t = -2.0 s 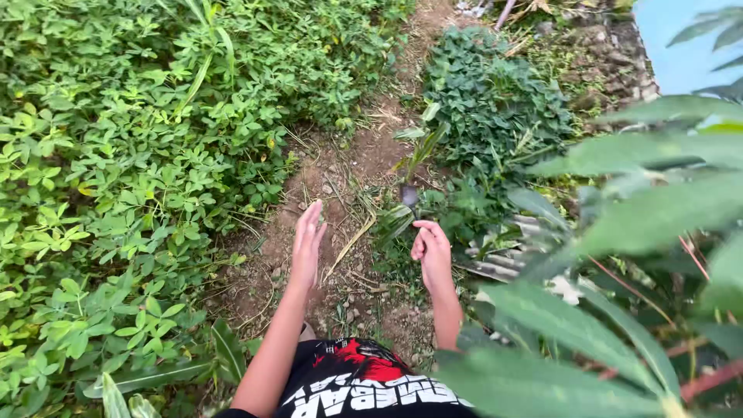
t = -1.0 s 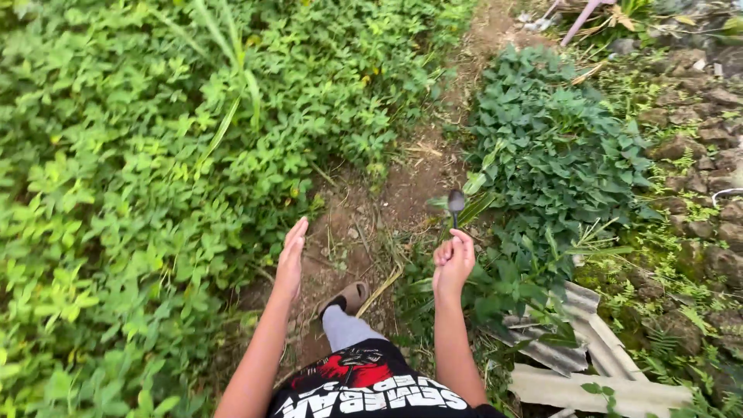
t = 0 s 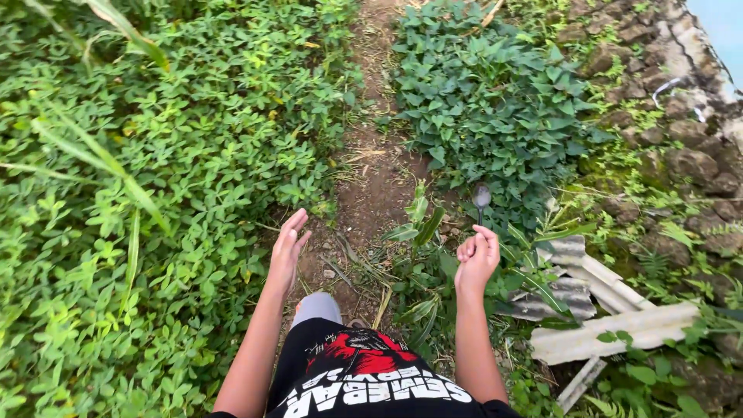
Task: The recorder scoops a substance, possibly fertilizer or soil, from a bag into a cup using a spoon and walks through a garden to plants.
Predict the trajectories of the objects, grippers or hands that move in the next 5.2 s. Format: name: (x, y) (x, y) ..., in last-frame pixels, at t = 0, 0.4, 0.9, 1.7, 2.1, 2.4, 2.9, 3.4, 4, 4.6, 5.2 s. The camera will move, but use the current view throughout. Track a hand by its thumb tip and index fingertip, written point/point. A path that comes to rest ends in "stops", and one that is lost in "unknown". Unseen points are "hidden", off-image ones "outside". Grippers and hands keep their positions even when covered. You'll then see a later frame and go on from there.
black plastic spoon: (481, 208) (500, 183) (499, 106) (475, 59) (487, 32) outside outside outside outside outside outside
left hand: (291, 229)/(301, 211) (310, 179)/(321, 168) (319, 101)/(331, 97) (314, 63)/(327, 63) (315, 51)/(326, 52) (332, 18)/(341, 21) outside outside outside outside outside
right hand: (479, 233)/(476, 227) (500, 205)/(495, 199) (496, 127)/(493, 122) (473, 79)/(471, 75) (486, 52)/(484, 48) (481, 17)/(477, 14) outside outside outside outside outside

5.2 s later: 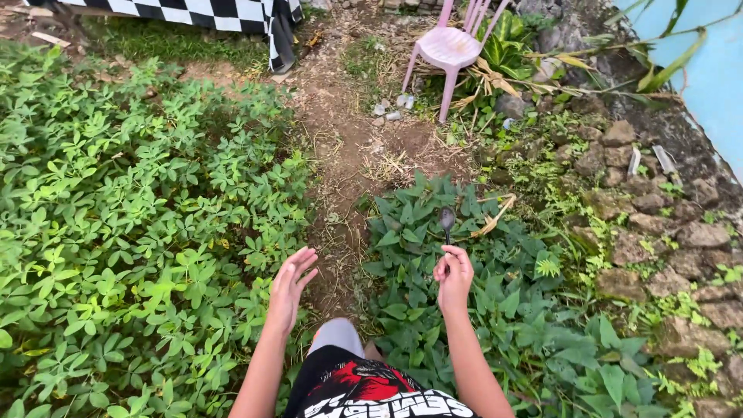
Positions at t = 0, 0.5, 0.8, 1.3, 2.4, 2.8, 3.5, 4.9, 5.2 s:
black plastic spoon: (447, 229) (430, 145) (408, 84) (400, 69) outside outside outside outside outside
left hand: (292, 263)/(306, 248) (309, 158)/(320, 152) (301, 94)/(315, 93) (286, 74)/(292, 71) outside outside outside outside outside
right hand: (448, 253)/(444, 248) (432, 167)/(426, 162) (407, 106)/(401, 103) (400, 87)/(395, 85) (412, 6)/(408, 5) outside outside outside outside

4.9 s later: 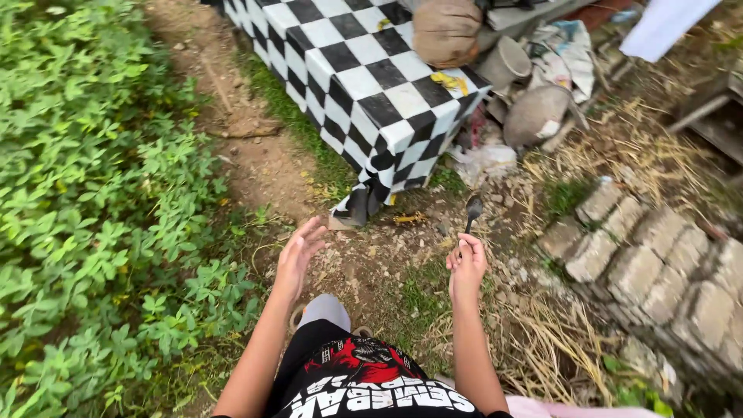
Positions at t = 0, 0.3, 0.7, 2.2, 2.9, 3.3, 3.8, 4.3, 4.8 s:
black plastic spoon: (471, 217) (433, 181) (392, 101) outside outside outside outside outside outside
left hand: (300, 235)/(314, 219) (271, 217)/(284, 203) (245, 130)/(252, 120) (206, 6)/(210, 3) outside outside outside outside outside
right hand: (463, 240)/(461, 236) (430, 204)/(426, 200) (390, 123)/(386, 121) outside outside outside outside outside outside

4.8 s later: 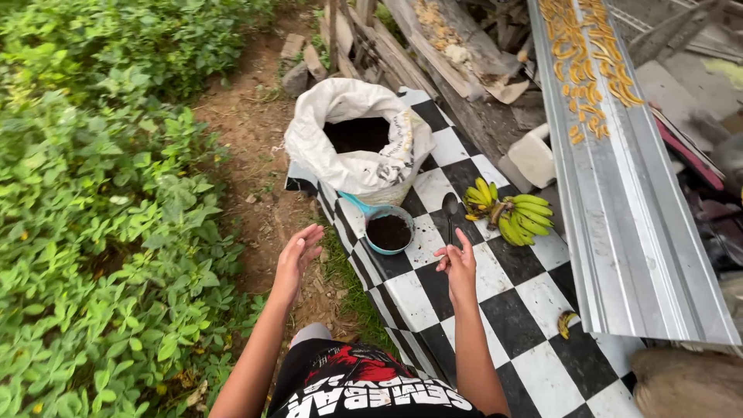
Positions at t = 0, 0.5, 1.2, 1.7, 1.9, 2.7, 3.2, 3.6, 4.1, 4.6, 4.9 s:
black plastic spoon: (449, 215) (454, 232) (464, 227) (453, 223) (440, 224) (405, 223) (391, 210) (395, 213) (407, 215) (431, 213) (440, 219)
left hand: (301, 239)/(315, 226) (347, 191)/(361, 189) (378, 158)/(393, 162) (376, 157)/(391, 160) (373, 171)/(384, 155) (349, 183)/(363, 179) (338, 188)/(351, 185) (350, 188)/(363, 187) (363, 183)/(377, 185) (368, 175)/(381, 180) (372, 175)/(384, 181)
right hand: (450, 245)/(456, 229) (468, 254)/(462, 245) (467, 247)/(464, 243) (458, 244)/(453, 242) (446, 243)/(445, 241) (410, 227)/(414, 227) (396, 213)/(396, 213) (400, 218)/(401, 216) (414, 230)/(416, 223) (437, 239)/(436, 231) (437, 250)/(439, 240)

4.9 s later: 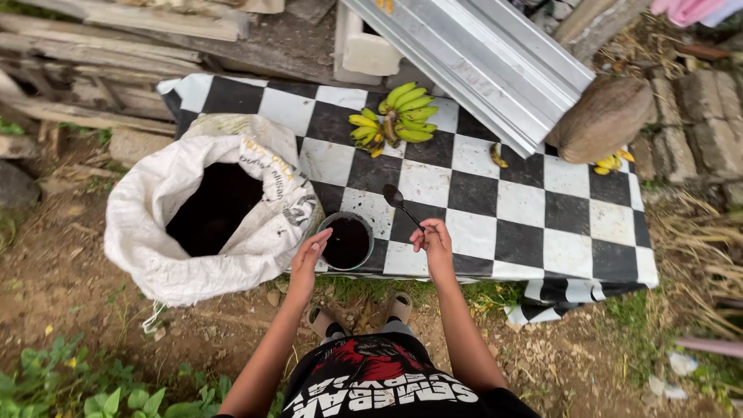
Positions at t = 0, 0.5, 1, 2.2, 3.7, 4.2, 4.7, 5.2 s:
black plastic spoon: (402, 207) (498, 245) (598, 295) outside outside outside outside outside
left hand: (317, 243)/(327, 231) (394, 238)/(407, 234) (488, 255)/(498, 253) (703, 375)/(707, 384) outside outside outside outside
right hand: (429, 232)/(422, 224) (512, 279)/(506, 271) (599, 334)/(596, 324) outside outside outside outside outside

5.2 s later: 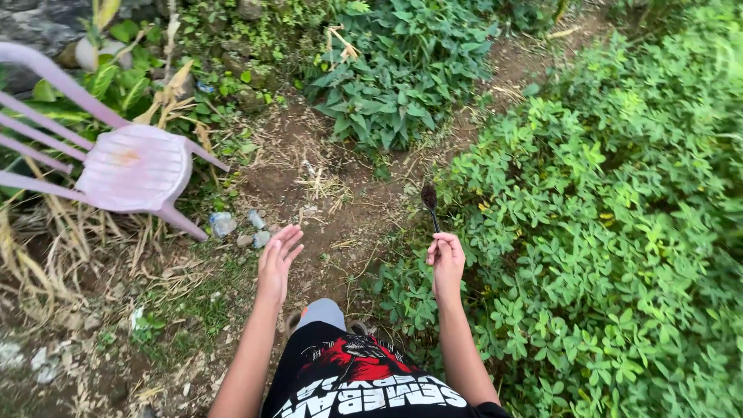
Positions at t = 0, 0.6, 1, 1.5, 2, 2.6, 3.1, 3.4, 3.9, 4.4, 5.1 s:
black plastic spoon: (432, 209) (441, 179) (418, 112) (407, 68) (436, 63) (530, 25) (573, 16) (578, 19) outside outside outside
left hand: (277, 240)/(290, 226) (295, 185)/(309, 177) (280, 123)/(293, 118) (258, 50)/(287, 56) (285, 28)/(308, 37) outside outside outside outside outside outside
right hand: (442, 239)/(436, 236) (446, 205)/(441, 201) (424, 136)/(419, 132) (410, 93)/(406, 89) (435, 87)/(431, 82) (522, 46)/(520, 42) (565, 35)/(563, 31) (571, 35)/(569, 32) outside outside outside

